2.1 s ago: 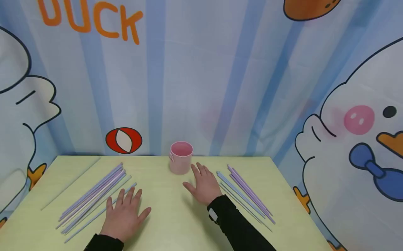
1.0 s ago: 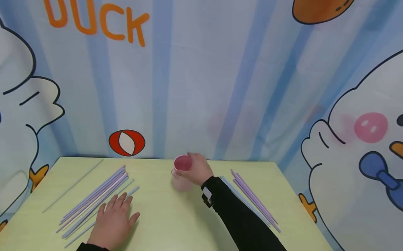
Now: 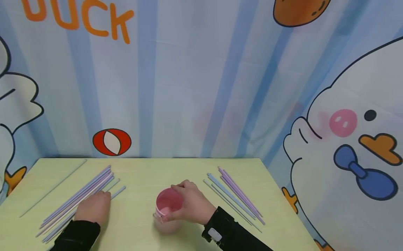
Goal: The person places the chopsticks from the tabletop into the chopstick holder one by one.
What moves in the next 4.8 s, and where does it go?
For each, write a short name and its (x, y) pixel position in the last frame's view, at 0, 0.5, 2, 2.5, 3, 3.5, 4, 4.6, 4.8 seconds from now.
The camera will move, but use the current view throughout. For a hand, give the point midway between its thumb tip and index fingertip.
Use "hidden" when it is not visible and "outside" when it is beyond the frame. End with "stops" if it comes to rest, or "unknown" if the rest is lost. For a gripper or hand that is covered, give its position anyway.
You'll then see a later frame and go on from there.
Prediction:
blue chopstick: (88, 218) (90, 213) (145, 176) (151, 189) (155, 196) (156, 198) (159, 196) stops
left hand: (113, 196) (117, 187) (144, 157) (151, 169) (154, 179) (152, 182) (119, 188) (110, 192) (111, 192)

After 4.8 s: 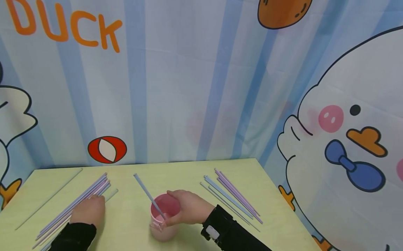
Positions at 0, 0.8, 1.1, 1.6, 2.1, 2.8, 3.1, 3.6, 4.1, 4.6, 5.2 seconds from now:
pale green chopstick: (82, 220) (92, 212) (97, 196) (107, 176) (125, 176) (142, 188) (148, 192) (151, 194) stops
left hand: (108, 199) (113, 184) (106, 173) (104, 156) (120, 157) (137, 168) (144, 173) (150, 180) (152, 183) (124, 190) (97, 196)

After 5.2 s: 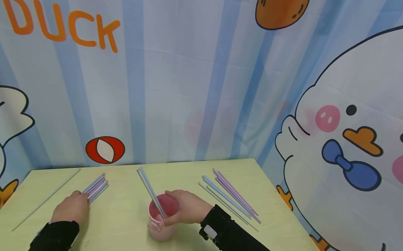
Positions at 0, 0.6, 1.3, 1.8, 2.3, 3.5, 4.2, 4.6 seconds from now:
purple chopstick: hidden (72, 213) (76, 213) (91, 194) (100, 176) (134, 178) (146, 191) (149, 194)
left hand: (94, 196) (93, 198) (97, 196) (103, 179) (106, 164) (135, 166) (147, 179) (150, 184)

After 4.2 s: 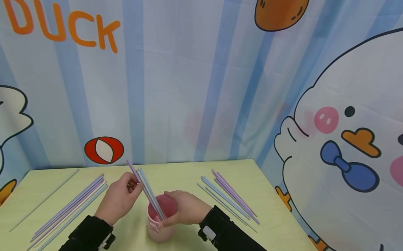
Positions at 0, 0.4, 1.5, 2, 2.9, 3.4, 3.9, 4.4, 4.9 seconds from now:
blue chopstick: (74, 218) (74, 218) (74, 218) (74, 218) (74, 217) (78, 223) (83, 226) (94, 218) (101, 201)
left hand: (146, 179) (149, 184) (145, 190) (106, 194) (97, 200) (105, 205) (109, 205) (111, 193) (113, 179)

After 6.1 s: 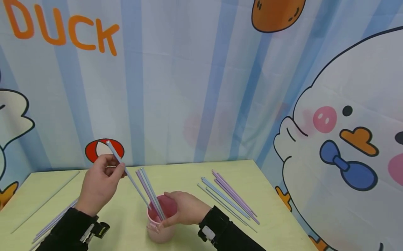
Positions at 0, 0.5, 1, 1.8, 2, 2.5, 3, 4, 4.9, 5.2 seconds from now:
blue chopstick: (130, 176) (142, 187) (147, 193) (152, 195) stops
pale green chopstick: (72, 217) (72, 217) (72, 217) (72, 217) (72, 217) (72, 217) (72, 217) (77, 222) (86, 224) (92, 219)
left hand: (128, 159) (141, 170) (147, 179) (151, 186) (146, 187) (117, 193) (100, 197) (98, 204) (108, 206) (109, 196)

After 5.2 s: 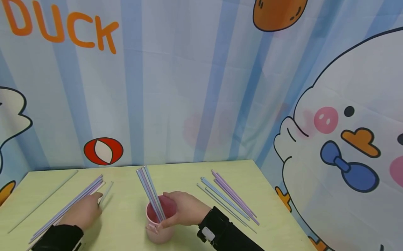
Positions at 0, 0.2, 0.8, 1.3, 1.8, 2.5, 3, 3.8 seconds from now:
pale green chopstick: (90, 219) (94, 213) (99, 196) (111, 175) (124, 172) (140, 186) (145, 192) (149, 196)
left hand: (108, 196) (108, 193) (108, 175) (113, 158) (124, 157) (139, 170) (145, 178) (150, 188)

